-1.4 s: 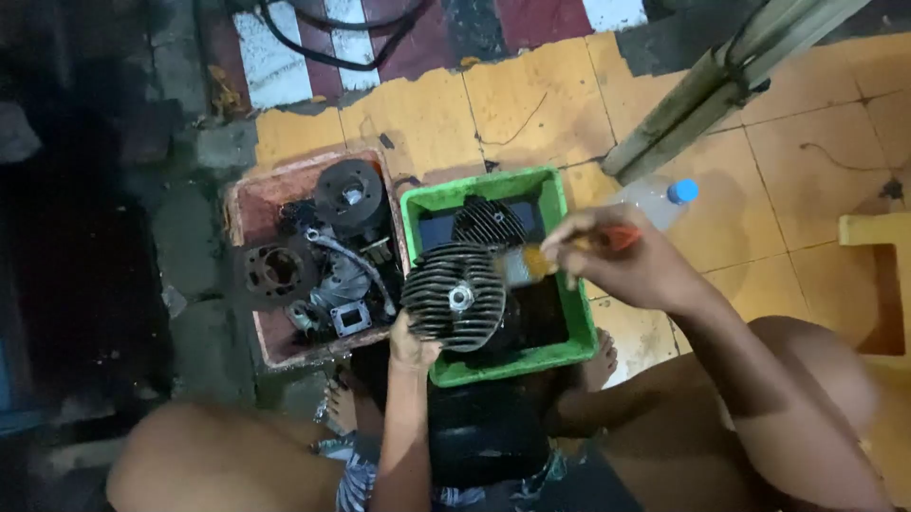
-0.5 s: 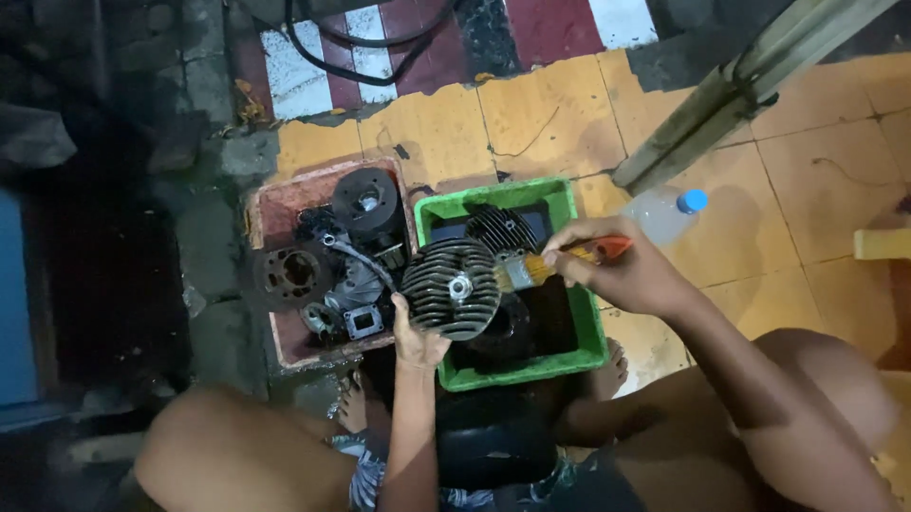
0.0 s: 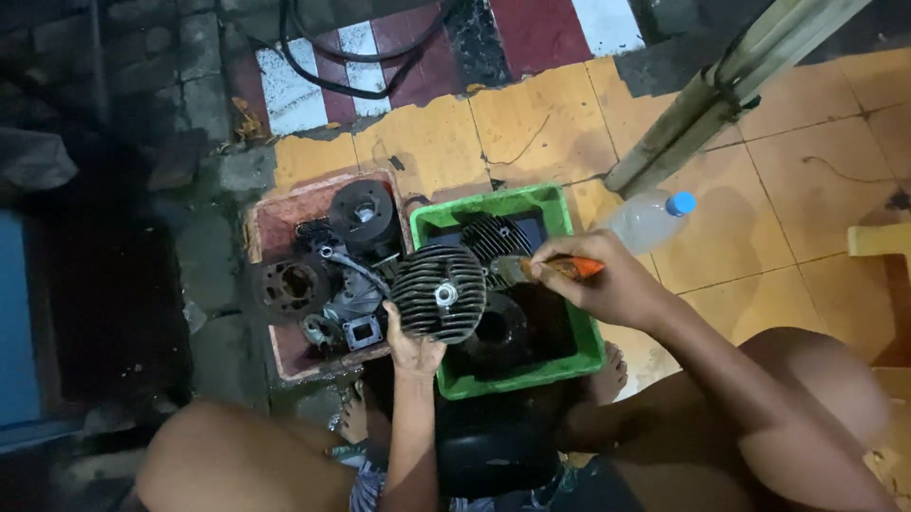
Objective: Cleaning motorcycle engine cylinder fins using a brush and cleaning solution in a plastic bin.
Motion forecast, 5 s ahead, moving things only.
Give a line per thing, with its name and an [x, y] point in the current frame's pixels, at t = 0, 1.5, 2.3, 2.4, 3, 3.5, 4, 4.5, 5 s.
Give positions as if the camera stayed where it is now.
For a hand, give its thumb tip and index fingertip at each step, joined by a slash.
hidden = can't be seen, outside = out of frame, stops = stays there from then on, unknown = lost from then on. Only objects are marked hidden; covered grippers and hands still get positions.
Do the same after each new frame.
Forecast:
round finned cylinder head: [438, 293] [441, 291] [461, 295] [462, 295] [452, 286] stops
orange-handled paintbrush: [547, 267] [525, 300] [508, 309] [509, 306] [509, 279] [511, 276] [510, 284] [512, 284] [517, 283]
left hand: [382, 294]/[419, 285] [387, 284]/[417, 285] [429, 289]/[441, 281] [430, 286]/[441, 279] [424, 278]/[428, 274] [430, 281]/[436, 279] [433, 274]/[434, 275] [426, 274]/[426, 275] [431, 282]/[423, 279]
right hand: [536, 272]/[525, 270] [515, 313]/[510, 311] [501, 325]/[494, 320] [502, 323]/[495, 317] [501, 280]/[498, 278] [499, 287]/[493, 280] [499, 294]/[491, 290] [506, 294]/[494, 293] [504, 285]/[494, 284]

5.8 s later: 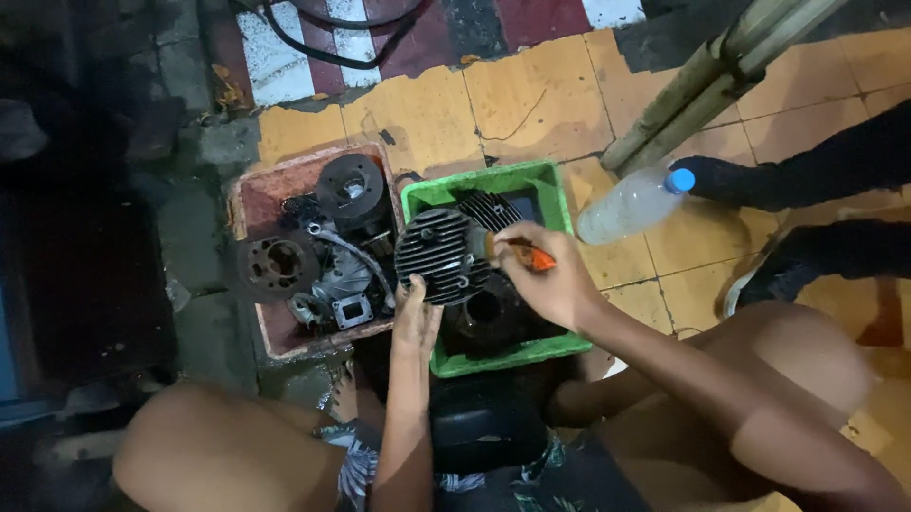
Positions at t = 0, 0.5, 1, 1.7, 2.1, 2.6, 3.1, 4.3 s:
round finned cylinder head: [440, 256] [443, 261] [470, 280] [471, 281] [470, 280] [455, 272] [451, 273] [486, 304]
orange-handled paintbrush: [511, 250] [513, 263] [503, 266] [508, 267] [493, 284] [495, 284] [498, 269] [534, 296]
left hand: [411, 270]/[413, 258] [419, 269]/[416, 258] [448, 280]/[447, 263] [451, 283]/[452, 271] [452, 280]/[447, 269] [419, 267]/[430, 258] [425, 237]/[418, 247] [481, 286]/[463, 285]
right hand: [498, 256]/[487, 247] [508, 276]/[494, 262] [508, 285]/[485, 273] [505, 286]/[497, 275] [482, 300]/[475, 298] [485, 296]/[477, 297] [497, 285]/[485, 285] [501, 285]/[516, 303]

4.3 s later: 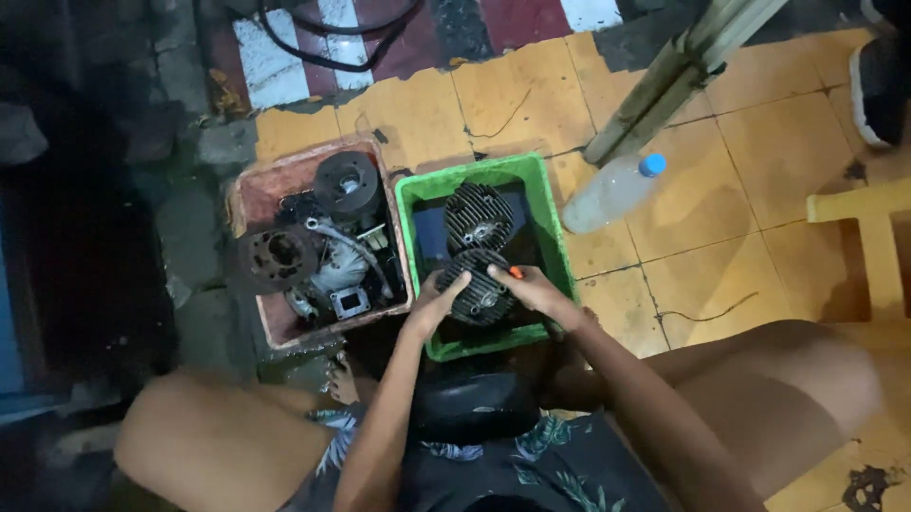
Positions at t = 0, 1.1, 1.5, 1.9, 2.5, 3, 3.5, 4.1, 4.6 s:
orange-handled paintbrush: [524, 280] [514, 285] [512, 282] [509, 279] [489, 215] [479, 280] [443, 278] [453, 267] [453, 288]
left hand: [473, 271]/[456, 273] [492, 283]/[447, 277] [491, 299]/[447, 266] [493, 299]/[441, 263] [489, 295]/[439, 271] [360, 282]/[366, 284] [366, 291]/[364, 298] [365, 282]/[338, 272] [335, 279]/[292, 295]
right hand: [493, 271]/[508, 288] [484, 284]/[501, 288] [483, 283]/[500, 281] [486, 278]/[501, 281] [467, 205]/[474, 232] [449, 278]/[457, 267] [417, 278]/[422, 279] [422, 268]/[431, 258] [421, 290]/[418, 278]

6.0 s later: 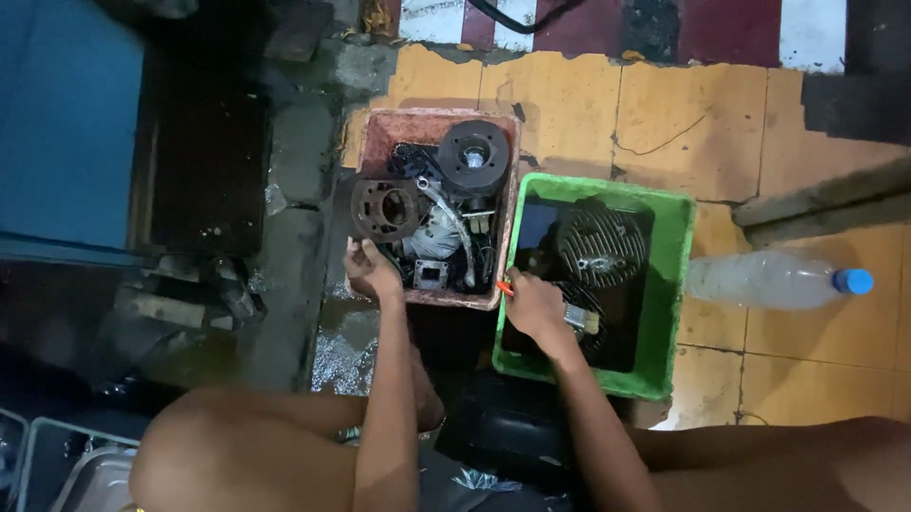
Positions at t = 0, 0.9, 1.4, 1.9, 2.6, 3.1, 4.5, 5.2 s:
orange-handled paintbrush: [547, 304] [534, 289] [627, 254] [784, 323] [777, 317] [805, 296] [780, 318] [711, 365]
curved metal kick-start lever: [455, 220] [450, 217] [486, 174] [621, 282] [623, 278] [621, 285] [608, 286] [626, 292]
left hand: [364, 245]/[357, 249] [468, 249]/[469, 258] [479, 230]/[467, 264] [579, 336]/[528, 358] [582, 364]/[521, 352] [578, 365]/[514, 354] [553, 336]/[521, 354] [580, 342]/[533, 358]
right hand: [509, 295]/[507, 281] [509, 279]/[505, 281] [639, 204]/[600, 208] [722, 333]/[719, 324] [749, 323]/[735, 324] [763, 305]/[743, 300] [744, 332]/[725, 317] [695, 353]/[677, 361]

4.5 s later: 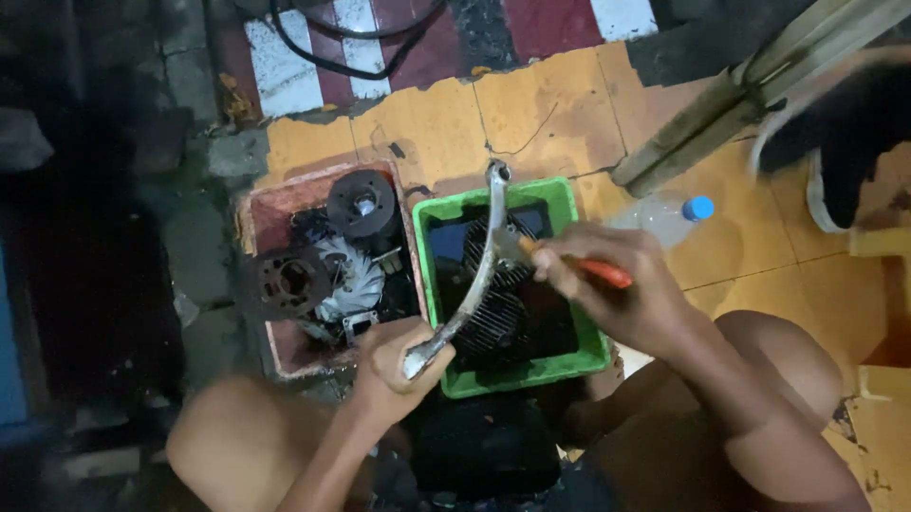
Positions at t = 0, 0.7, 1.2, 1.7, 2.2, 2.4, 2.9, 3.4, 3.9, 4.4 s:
orange-handled paintbrush: [561, 260] [532, 318] [547, 300] [575, 202] [583, 228] [541, 268] [517, 275] [526, 303] [586, 273] [542, 324]
curved metal kick-start lever: [483, 277] [502, 277] [491, 267] [511, 288] [499, 276] [509, 269] [514, 305] [496, 312] [478, 269] [497, 271]
left hand: [445, 340]/[418, 367] [471, 336]/[435, 366] [460, 340]/[438, 364] [459, 345]/[447, 372] [468, 339]/[455, 363] [492, 339]/[474, 362] [458, 307]/[433, 272] [483, 323]/[443, 317] [480, 330]/[472, 352] [480, 346]/[470, 361]
right hand: [537, 282]/[526, 274] [515, 314]/[507, 325] [536, 308]/[533, 309] [573, 228]/[562, 211] [571, 198]/[560, 230] [508, 219]/[496, 230] [477, 259]/[485, 290] [497, 302]/[492, 291] [572, 301]/[571, 283] [528, 348]/[526, 335]

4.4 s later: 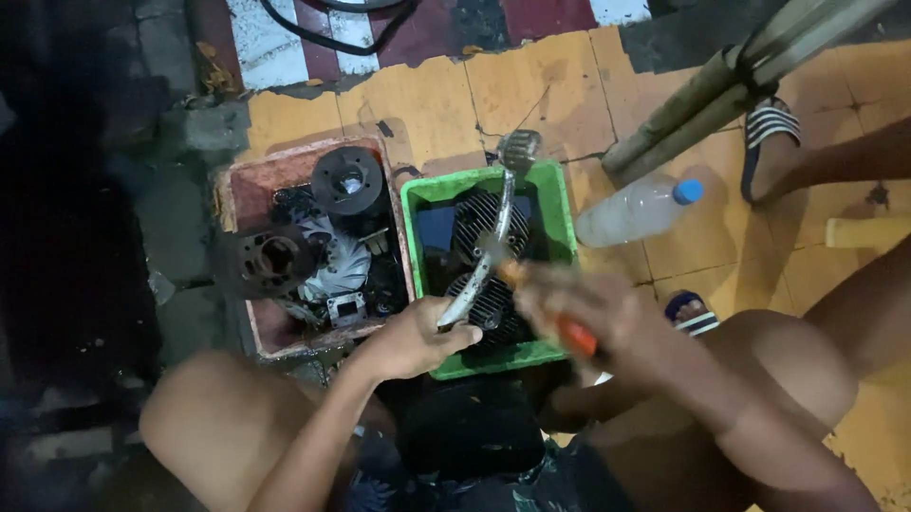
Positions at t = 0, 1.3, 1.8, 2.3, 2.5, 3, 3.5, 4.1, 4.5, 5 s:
orange-handled paintbrush: [541, 299] [523, 313] [548, 257] [554, 248] [527, 289] [533, 257] [549, 260] [532, 293] [581, 250] [542, 300]
curved metal kick-start lever: [492, 249] [511, 254] [503, 259] [507, 260] [505, 251] [494, 256] [489, 249] [505, 277] [503, 261] [505, 260]
left hand: [473, 325]/[463, 339] [462, 319]/[461, 315] [456, 322]/[450, 321] [466, 320]/[459, 316] [468, 319]/[460, 316] [467, 319]/[458, 318] [465, 314]/[448, 333] [464, 334]/[455, 345] [463, 326]/[453, 339] [458, 322]/[447, 338]
right hand: [526, 322]/[525, 309] [529, 312]/[522, 311] [560, 291]/[540, 279] [548, 280]/[533, 269] [542, 299]/[520, 283] [548, 283]/[529, 276] [541, 286]/[529, 273] [534, 321]/[510, 297] [565, 290]/[550, 266] [550, 329]/[529, 314]

